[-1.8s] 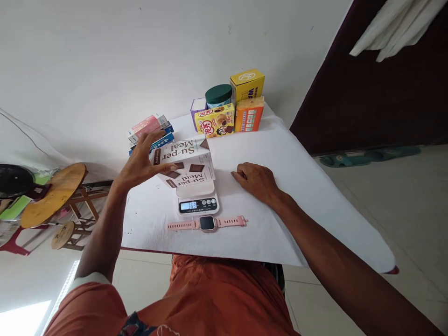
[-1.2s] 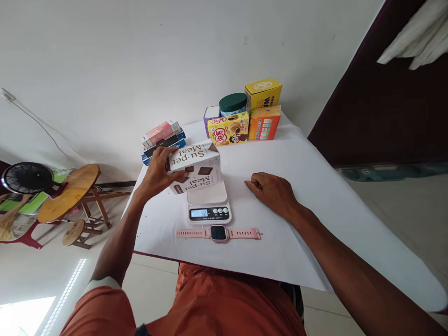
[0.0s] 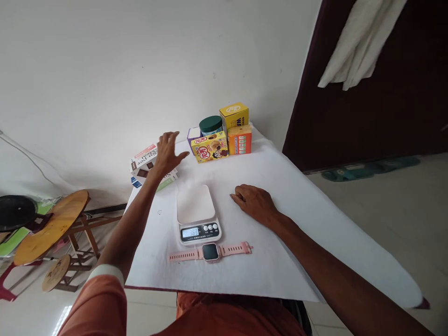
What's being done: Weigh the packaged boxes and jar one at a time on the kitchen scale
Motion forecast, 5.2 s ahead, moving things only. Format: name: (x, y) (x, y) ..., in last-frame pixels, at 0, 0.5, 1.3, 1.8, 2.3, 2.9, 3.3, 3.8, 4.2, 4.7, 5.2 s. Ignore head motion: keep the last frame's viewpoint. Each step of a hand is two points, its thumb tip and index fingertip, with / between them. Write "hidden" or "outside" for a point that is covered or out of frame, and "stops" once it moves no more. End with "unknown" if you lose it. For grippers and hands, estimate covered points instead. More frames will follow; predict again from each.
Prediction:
flat yellow cookie box with red logo: (209, 147) (215, 145) (195, 187) (193, 194) (148, 194) (146, 186) stops
purple tissue pack: (193, 136) (193, 136) (193, 136) (193, 136) (193, 136) (193, 136) (193, 136) (198, 139) (188, 146) (190, 193) (150, 197)
left hand: (186, 153)/(180, 133) (211, 153)/(207, 138) (188, 189)/(180, 178) (187, 201)/(181, 184) (141, 196)/(135, 188) (170, 170)/(159, 151) (206, 140)/(193, 124) (197, 138)/(191, 128) (183, 150)/(178, 134) (193, 201)/(176, 174) (150, 201)/(134, 189)

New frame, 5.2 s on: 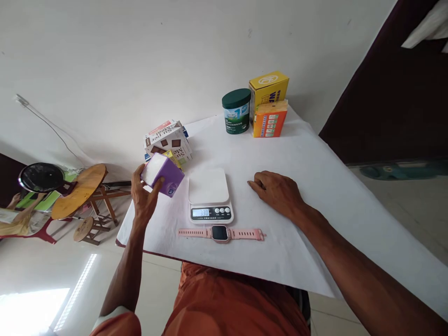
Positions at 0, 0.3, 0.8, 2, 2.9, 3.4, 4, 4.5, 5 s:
purple tissue pack: (164, 175) (167, 180) (173, 175) (164, 177) stops
orange wrapped pack: (270, 119) (270, 119) (270, 119) (270, 145) (194, 183) (176, 186) (161, 203) (136, 194) (140, 185)
left hand: (163, 178)/(148, 166) (166, 182)/(154, 171) (171, 177)/(161, 166) (150, 183)/(144, 176) (153, 183)/(148, 177) (188, 190)/(169, 170) (181, 205)/(167, 190) (153, 192)/(143, 185) (157, 189)/(148, 178)
right hand: (252, 182)/(261, 190) (252, 181)/(262, 190) (252, 182)/(261, 190) (255, 149)/(281, 130) (189, 194)/(204, 161) (225, 171)/(232, 165) (241, 175)/(246, 177) (240, 169)/(246, 175) (221, 117)/(237, 97)

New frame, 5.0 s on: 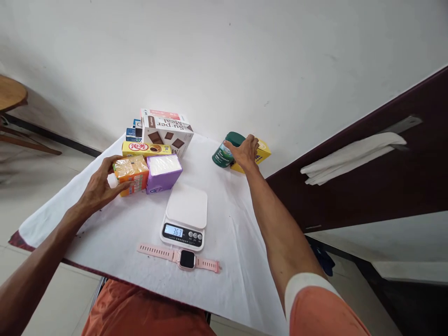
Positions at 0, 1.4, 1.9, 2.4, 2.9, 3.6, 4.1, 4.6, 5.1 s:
orange wrapped pack: (131, 175) (123, 162) stops
green lidded jar: (228, 150) (215, 187) (203, 195) (203, 195) (178, 193) (136, 192) stops
tall yellow WATER box: (258, 154) (258, 154) (258, 154) (258, 154) (258, 154) (258, 154) (258, 154) (248, 154) (246, 169)
left hand: (135, 182)/(123, 159) (118, 179)/(103, 150) (116, 179)/(104, 151) (113, 177)/(103, 152) (91, 170)/(93, 152) (67, 192)/(83, 172) (153, 250)/(158, 229) (164, 244)/(159, 209) (168, 248)/(161, 208)
right hand: (224, 144)/(243, 137) (211, 192)/(222, 159) (197, 207)/(207, 160) (202, 214)/(223, 166) (167, 217)/(192, 163) (115, 208)/(152, 159) (206, 184)/(224, 157) (242, 149)/(269, 146) (244, 171)/(268, 163)

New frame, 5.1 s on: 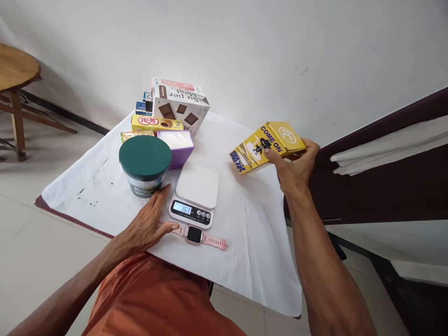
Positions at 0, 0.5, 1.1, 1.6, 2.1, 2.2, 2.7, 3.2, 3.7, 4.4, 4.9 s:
green lidded jar: (145, 165) (145, 165) (145, 165) (145, 165) (145, 165) (145, 165) (143, 165) (185, 163) (213, 160) (219, 164) (279, 148)
tall yellow WATER box: (267, 147) (213, 175) (211, 176) (228, 125) (209, 133) (213, 131) stops
left hand: (176, 223)/(170, 185) (179, 224)/(172, 187) (179, 223)/(173, 188) (177, 220)/(172, 186) (175, 219)/(172, 188) (168, 221)/(169, 199) (168, 169)/(118, 129) (207, 177)/(185, 117) (229, 169)/(223, 120) (233, 179)/(237, 120) (299, 147)/(304, 106)
right hand: (264, 150)/(295, 141) (210, 193)/(237, 151) (210, 193)/(241, 152) (225, 125)/(254, 108) (205, 141)/(233, 117) (214, 147)/(246, 122) (239, 186)/(241, 184) (236, 187)/(238, 184) stops

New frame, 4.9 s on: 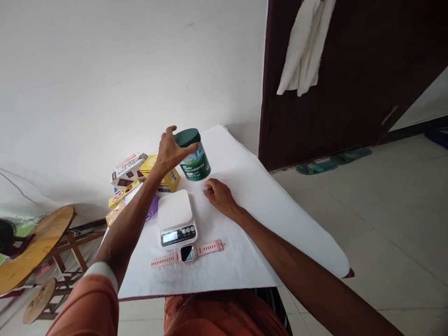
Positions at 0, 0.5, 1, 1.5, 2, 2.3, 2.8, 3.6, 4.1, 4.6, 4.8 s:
purple tissue pack: (151, 207) (151, 207) (151, 207) (151, 207) (146, 202) (146, 203) (142, 194) (162, 203) (184, 164) (208, 133) (208, 136)
green lidded jar: (193, 154) (189, 138) (186, 140) stops
left hand: (195, 147)/(178, 129) (196, 133)/(181, 124) (187, 134)/(174, 125) (143, 196)/(137, 185) (148, 206)/(141, 188) (147, 206)/(139, 192) (142, 198)/(128, 183) (164, 207)/(151, 180) (184, 168)/(172, 154) (210, 129)/(204, 122) (212, 128)/(205, 125)

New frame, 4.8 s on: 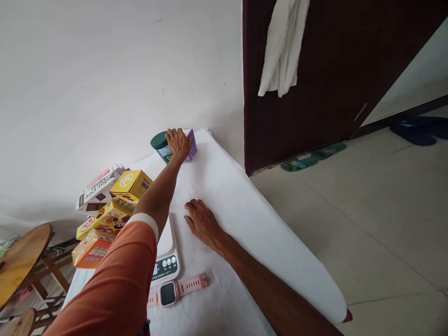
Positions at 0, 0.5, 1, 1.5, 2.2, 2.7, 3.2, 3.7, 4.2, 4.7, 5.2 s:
purple tissue pack: (188, 145) (181, 151) stops
orange wrapped pack: (92, 250) (92, 250) (92, 250) (91, 262) (135, 240) (140, 237) (185, 168) (194, 155) (191, 149) (172, 163) (172, 163)
left hand: (192, 137)/(184, 133) (212, 145)/(196, 131) (104, 236)/(73, 232) (101, 251)/(64, 250) (154, 236)/(122, 212) (143, 243)/(141, 218) (185, 172)/(179, 157) (195, 155)/(188, 143) (191, 148)/(187, 139) (191, 194)/(180, 172) (144, 192)/(121, 183)

